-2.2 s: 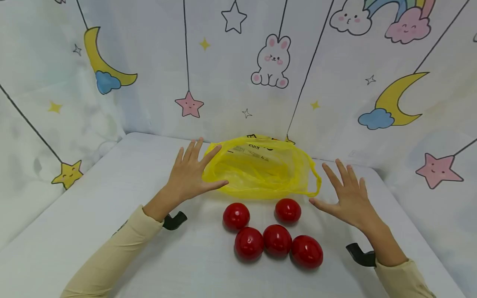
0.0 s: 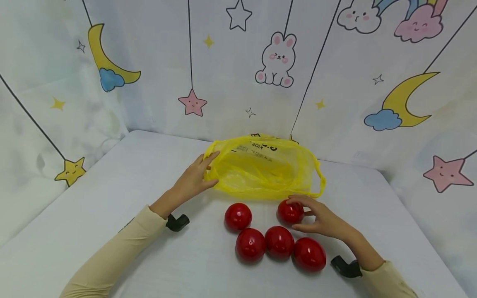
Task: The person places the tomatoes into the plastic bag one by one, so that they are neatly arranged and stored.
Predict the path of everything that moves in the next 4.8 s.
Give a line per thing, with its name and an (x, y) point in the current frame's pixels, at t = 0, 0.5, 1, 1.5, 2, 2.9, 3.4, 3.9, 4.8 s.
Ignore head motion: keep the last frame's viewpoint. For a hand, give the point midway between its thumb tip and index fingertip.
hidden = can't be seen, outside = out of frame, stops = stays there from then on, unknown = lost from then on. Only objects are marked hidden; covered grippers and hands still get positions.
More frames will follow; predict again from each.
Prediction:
red tomato: (291, 212) (290, 211) (290, 206) (292, 199) (287, 189) (285, 170) (281, 169) (278, 166) (278, 163)
right hand: (292, 215) (290, 214) (292, 209) (295, 202) (291, 191) (286, 171) (281, 169) (278, 164) (277, 160)

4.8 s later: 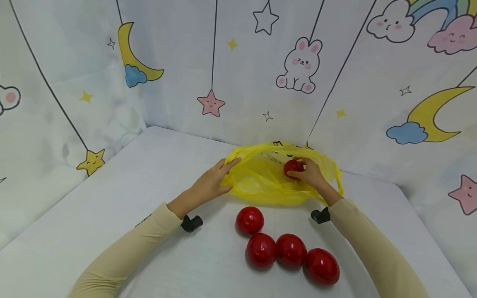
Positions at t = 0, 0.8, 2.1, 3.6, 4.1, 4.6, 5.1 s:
right hand: (293, 166) (294, 165) (291, 169) (305, 205) (307, 240) (310, 258) (311, 264)

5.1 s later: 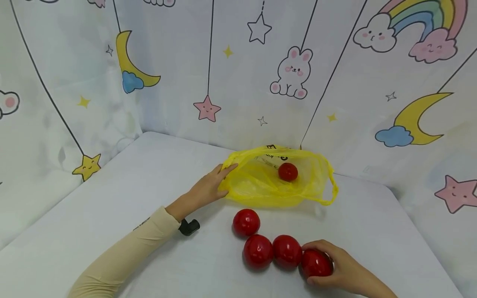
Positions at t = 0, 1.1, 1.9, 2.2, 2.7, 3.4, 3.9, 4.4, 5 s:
oval red tomato: (317, 264) (317, 237) (305, 203) (304, 190) (302, 179) (295, 181) stops
right hand: (306, 263) (309, 230) (301, 197) (301, 185) (298, 172) (293, 176) (292, 181) stops

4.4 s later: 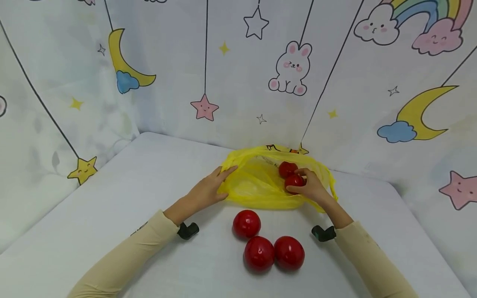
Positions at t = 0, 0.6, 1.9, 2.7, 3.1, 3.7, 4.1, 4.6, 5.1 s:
red tomato: (289, 252) (289, 252) (289, 252) (289, 252) (289, 252) (290, 255) (290, 253) (291, 245) (294, 227)
right hand: (293, 180) (294, 181) (302, 194) (300, 224) (294, 244) (288, 258) (289, 256) (291, 248) (294, 226)

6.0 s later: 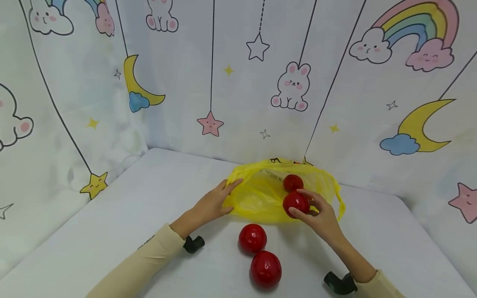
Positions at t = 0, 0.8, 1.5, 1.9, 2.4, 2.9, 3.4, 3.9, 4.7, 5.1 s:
red tomato: (296, 204) (283, 192) (276, 182) (274, 177) stops
right hand: (296, 201) (283, 189) (276, 177) (275, 174) (271, 172) (271, 172) (272, 173) (274, 175) (272, 182) (268, 193)

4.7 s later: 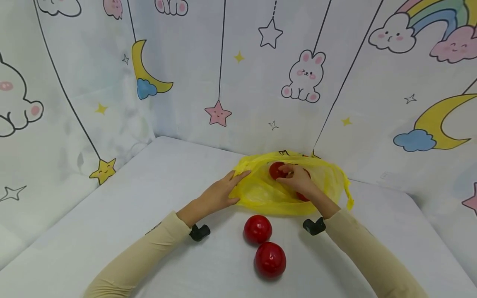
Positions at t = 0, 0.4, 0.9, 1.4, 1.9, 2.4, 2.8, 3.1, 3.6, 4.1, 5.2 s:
red tomato: (258, 230) (258, 230) (258, 230) (258, 230) (258, 228) (258, 223) (262, 213) (266, 205) (267, 191) (264, 181) (260, 172)
right hand: (280, 176) (276, 186) (272, 198) (260, 223) (260, 224) (261, 218) (265, 210) (270, 200) (271, 187) (267, 175) (263, 167)

